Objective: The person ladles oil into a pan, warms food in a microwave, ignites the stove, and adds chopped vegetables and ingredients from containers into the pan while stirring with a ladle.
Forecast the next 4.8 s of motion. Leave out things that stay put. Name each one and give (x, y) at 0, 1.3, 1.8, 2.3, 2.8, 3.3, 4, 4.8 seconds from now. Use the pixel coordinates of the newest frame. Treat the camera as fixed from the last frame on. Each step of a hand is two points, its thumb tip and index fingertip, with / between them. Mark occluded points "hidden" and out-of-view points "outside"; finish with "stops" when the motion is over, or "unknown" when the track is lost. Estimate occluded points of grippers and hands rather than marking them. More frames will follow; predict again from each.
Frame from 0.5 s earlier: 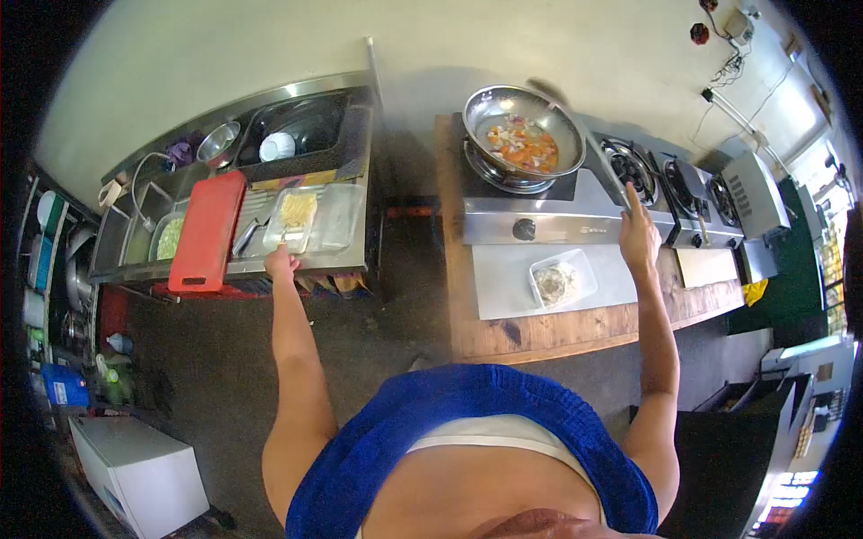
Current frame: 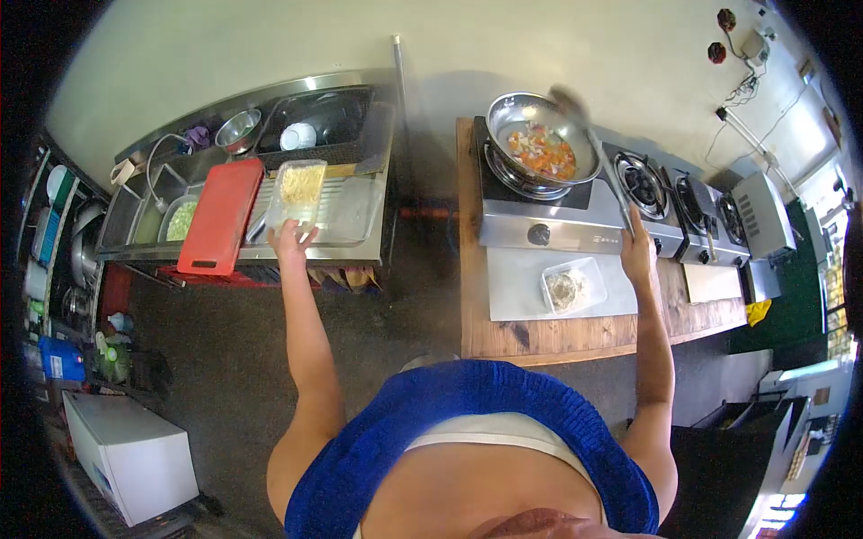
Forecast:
long-handled metal ladle: (603, 159) (509, 217) (513, 230) (524, 240) (527, 250) (532, 262) (543, 259) (604, 164)
clear plastic container of minced garlic: (297, 195) (462, 196) (470, 197) (473, 197) (471, 198) (471, 197) (476, 205) (458, 212)
left hand: (296, 218)/(294, 218) (469, 226)/(442, 210) (480, 229)/(450, 211) (484, 229)/(449, 210) (481, 231)/(445, 212) (481, 231)/(447, 214) (480, 234)/(457, 221) (458, 243)/(450, 231)
right hand: (627, 228)/(636, 201) (575, 295)/(565, 258) (566, 308)/(560, 271) (574, 301)/(570, 268) (578, 308)/(575, 274) (586, 315)/(580, 283) (606, 307)/(589, 281) (634, 211)/(632, 190)

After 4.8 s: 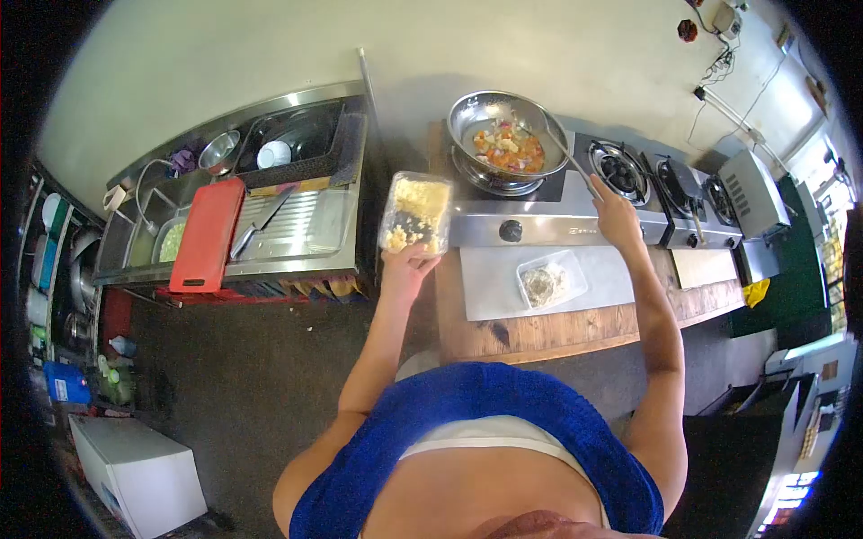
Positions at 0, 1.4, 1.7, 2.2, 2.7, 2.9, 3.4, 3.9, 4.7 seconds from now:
long-handled metal ladle: (565, 152) (546, 159) (545, 161) (526, 150) (531, 154) (545, 176) stops
clear plastic container of minced garlic: (417, 214) (258, 271) (258, 272) (278, 243) (321, 261) (299, 279) (263, 311) (276, 291) (577, 336)
clear plastic container lid: (329, 221) (329, 221) (329, 221) (329, 221) (329, 221) (329, 221) (329, 221) (331, 247) (600, 344)
left hand: (418, 245)/(411, 233) (269, 287)/(266, 283) (267, 287)/(263, 282) (282, 269)/(284, 259) (315, 285)/(319, 274) (298, 302)/(301, 292) (264, 335)/(265, 324) (278, 314)/(278, 302) (572, 355)/(577, 323)
right hand: (598, 197)/(595, 175) (574, 175)/(571, 167) (577, 180)/(573, 170) (564, 186)/(553, 161) (549, 191)/(533, 157) (484, 185)/(468, 159) (337, 268)/(329, 241) (364, 254)/(364, 248) (636, 337)/(630, 334)

